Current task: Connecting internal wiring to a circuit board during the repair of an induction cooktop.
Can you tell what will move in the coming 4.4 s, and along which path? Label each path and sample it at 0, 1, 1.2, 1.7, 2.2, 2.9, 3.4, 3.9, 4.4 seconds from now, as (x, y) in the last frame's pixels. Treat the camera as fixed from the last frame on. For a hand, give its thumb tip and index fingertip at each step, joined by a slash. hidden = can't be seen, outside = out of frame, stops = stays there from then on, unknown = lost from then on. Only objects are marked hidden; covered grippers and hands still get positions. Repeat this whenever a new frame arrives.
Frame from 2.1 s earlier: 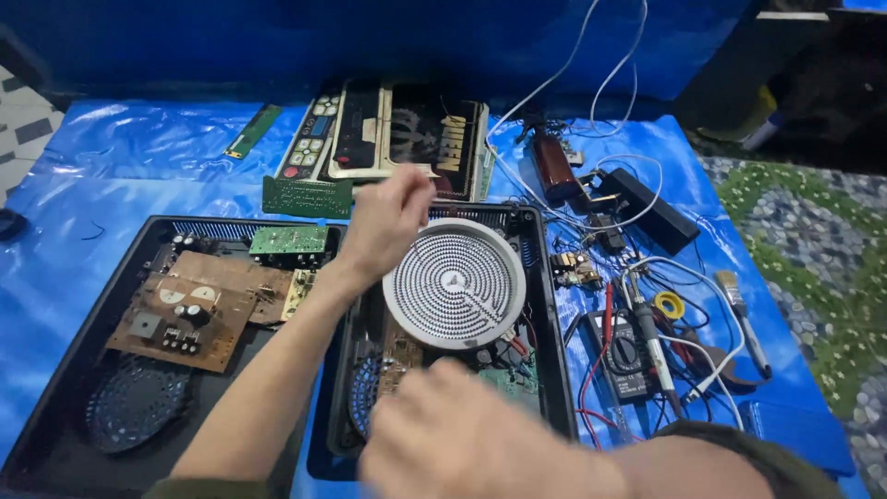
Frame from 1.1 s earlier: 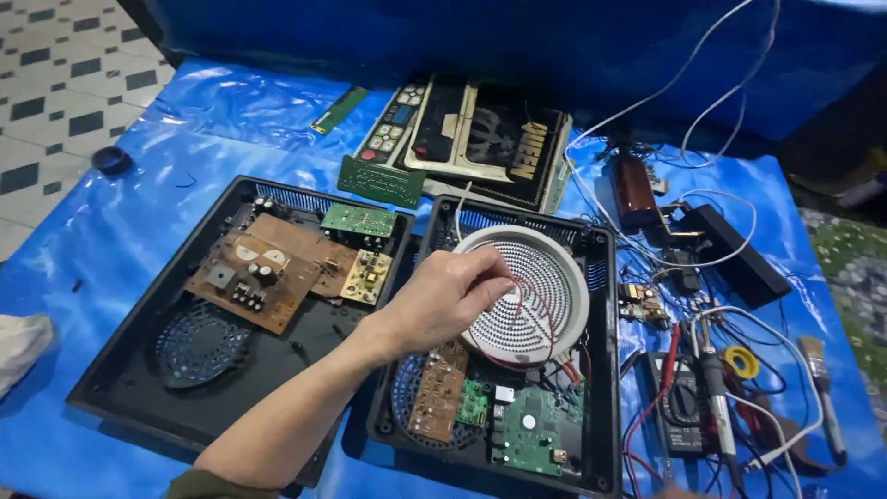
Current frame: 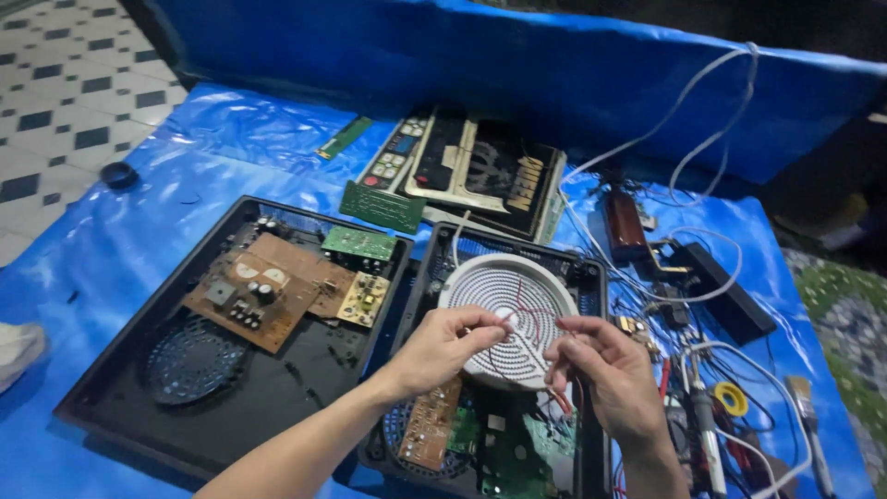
thin red and black wire: (524, 322) (495, 400) (497, 396) (488, 396) (454, 396) (491, 392) (487, 396) (479, 406) (482, 389)
left hand: (501, 328)/(512, 335) (518, 369)/(519, 379) (522, 361)/(513, 383) (518, 365)/(521, 378) (513, 362)/(502, 371) (514, 367)/(512, 372) (512, 370)/(504, 373) (504, 369)/(497, 377) (507, 362)/(509, 364)
right hand: (568, 345)/(556, 326) (527, 366)/(520, 361) (526, 368)/(522, 366) (523, 372)/(520, 366) (519, 367)/(518, 367) (520, 365)/(516, 376) (519, 369)/(515, 385) (516, 370)/(513, 373) (614, 351)/(615, 328)

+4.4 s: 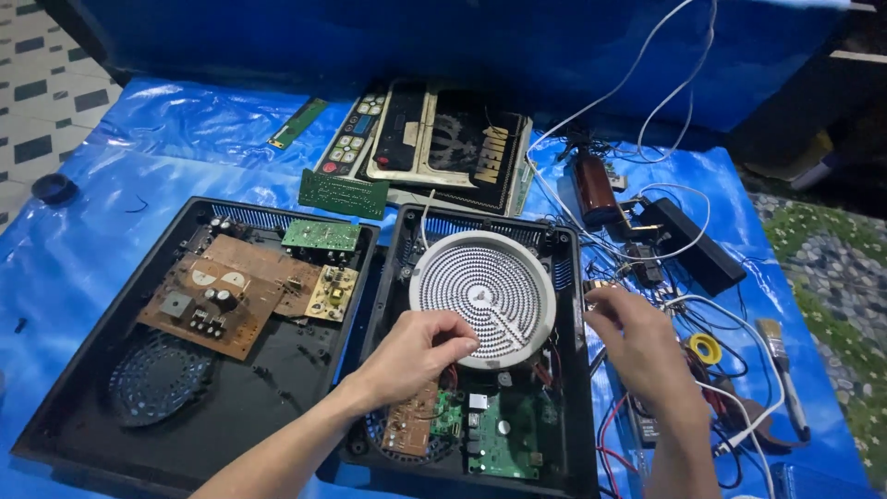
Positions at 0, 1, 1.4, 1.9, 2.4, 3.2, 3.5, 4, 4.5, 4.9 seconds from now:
right hand: (583, 318)/(583, 295) (556, 344)/(560, 328) (558, 345)/(560, 324) (552, 348)/(569, 345) (550, 345)/(557, 350) (536, 357)/(545, 368) (536, 366)/(543, 377) (552, 361)/(551, 375) (545, 355)/(540, 365) (541, 359)/(543, 371)

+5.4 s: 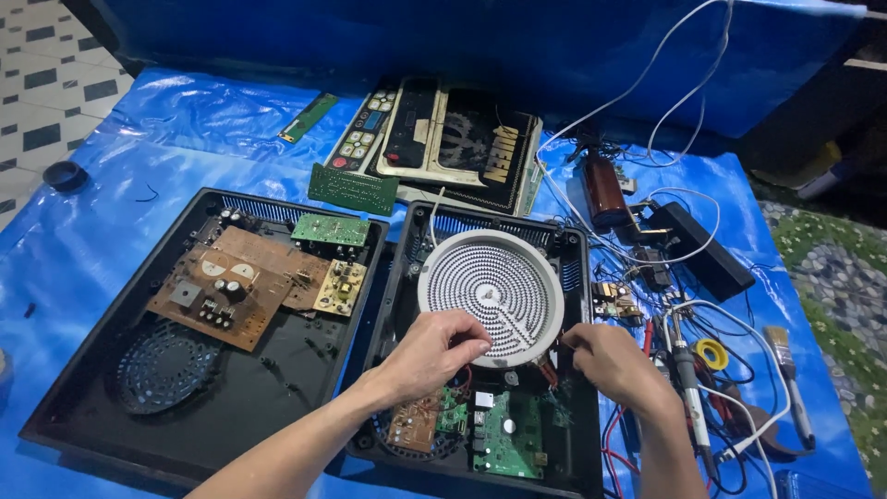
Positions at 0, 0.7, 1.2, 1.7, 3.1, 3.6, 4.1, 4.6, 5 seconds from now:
thin red and black wire: (468, 377) (476, 378) (498, 384) stops
left hand: (486, 345)/(490, 348) (499, 344)/(505, 344) (539, 349)/(539, 344) (537, 350)/(537, 345) (540, 350)/(542, 343) (536, 352)/(532, 352) (535, 350)/(537, 344) (540, 348)/(542, 343) (537, 346)/(545, 340)
right hand: (578, 348)/(562, 349) (572, 356)/(561, 363) (563, 356)/(556, 356) (557, 353)/(552, 354) (558, 358)/(553, 360) (557, 357)/(554, 363) (554, 359)/(553, 361) (548, 364)/(548, 362) (548, 361)/(546, 358)

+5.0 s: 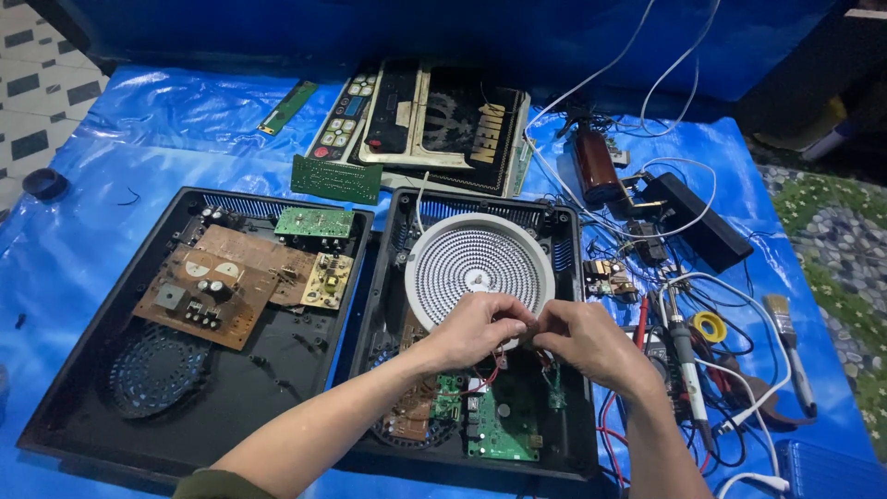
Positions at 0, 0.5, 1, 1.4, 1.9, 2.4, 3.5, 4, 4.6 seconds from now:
left hand: (526, 329)/(534, 323) (524, 329)/(531, 316) (522, 326)/(532, 308) (524, 326)/(535, 316) (521, 322)/(530, 302) (522, 319)/(526, 304) (506, 322)/(517, 313) (509, 327)/(510, 317) (515, 321)/(504, 323)
right hand: (537, 344)/(537, 341) (535, 345)/(531, 338) (535, 343)/(531, 337) (534, 345)/(531, 336) (530, 341)/(527, 333) (526, 338)/(527, 334) (518, 332)/(520, 329) (528, 327)/(526, 326) (530, 331)/(527, 331)

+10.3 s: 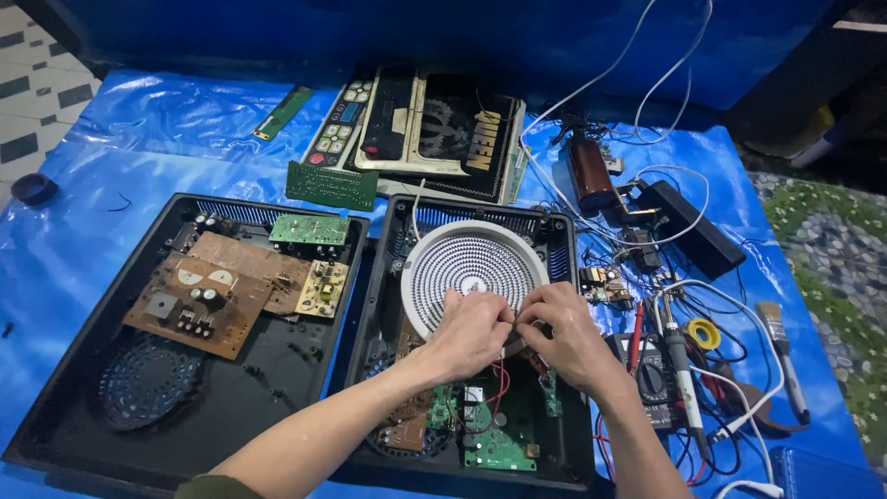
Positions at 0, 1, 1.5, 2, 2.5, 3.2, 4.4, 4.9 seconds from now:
left hand: (507, 329)/(509, 329) (497, 326)/(494, 333) (504, 322)/(507, 323) (502, 320)/(502, 330) (514, 322)/(517, 311) (499, 327)/(497, 333) stops

